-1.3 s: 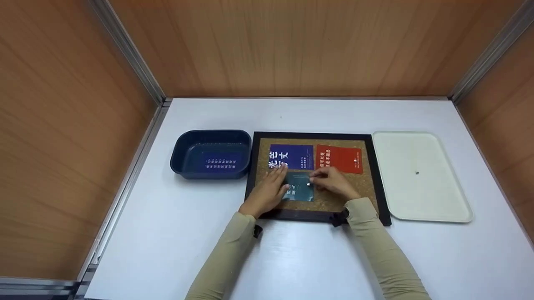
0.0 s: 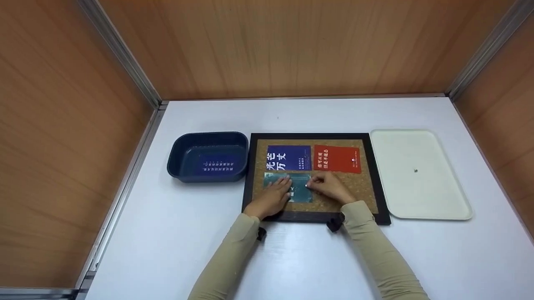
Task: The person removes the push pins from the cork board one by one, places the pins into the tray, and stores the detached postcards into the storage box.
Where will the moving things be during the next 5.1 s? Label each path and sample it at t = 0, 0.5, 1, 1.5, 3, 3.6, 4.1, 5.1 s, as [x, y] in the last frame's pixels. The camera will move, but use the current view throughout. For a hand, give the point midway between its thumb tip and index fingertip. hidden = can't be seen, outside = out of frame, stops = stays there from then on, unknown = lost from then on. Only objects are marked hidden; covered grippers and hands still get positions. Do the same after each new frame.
metal push pin: [307, 186] [307, 186] [307, 185] [307, 184] [309, 183] [326, 176] [355, 168] [404, 167]
right hand: [303, 186] [303, 186] [304, 187] [305, 187] [306, 186] [325, 177] [352, 167] [402, 168]

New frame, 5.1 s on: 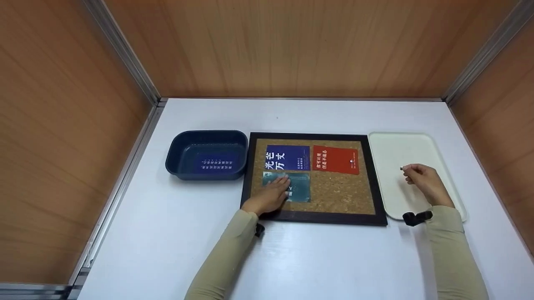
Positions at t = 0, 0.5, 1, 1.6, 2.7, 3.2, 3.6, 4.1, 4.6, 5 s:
metal push pin: [401, 169] [411, 170] [411, 172] [410, 175] [410, 176] [409, 176] hidden hidden hidden [410, 177]
right hand: [399, 170] [409, 172] [409, 173] [408, 177] [409, 177] [410, 173] [405, 170] [385, 165] [361, 163] [346, 165]

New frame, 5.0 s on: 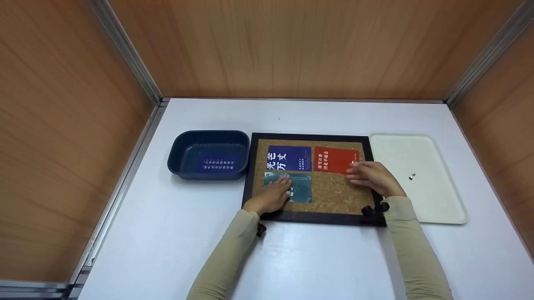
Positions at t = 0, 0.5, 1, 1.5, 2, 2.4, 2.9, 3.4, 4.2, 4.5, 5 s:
right hand: [348, 166] [330, 170] [316, 174] [314, 174] [313, 174] [313, 175] [312, 175] [308, 176] [303, 181] stops

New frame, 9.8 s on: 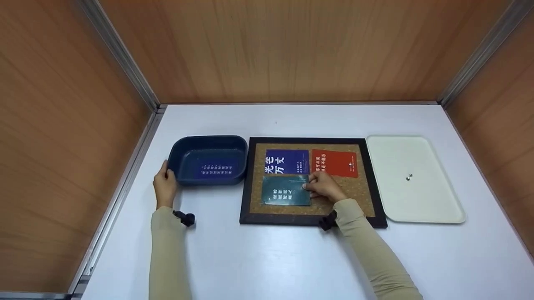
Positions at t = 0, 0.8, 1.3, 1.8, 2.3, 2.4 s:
teal postcard: [286, 190] [286, 190] [286, 189] [281, 181] [271, 170] [269, 169]
right hand: [302, 186] [302, 185] [303, 182] [298, 175] [289, 165] [287, 163]

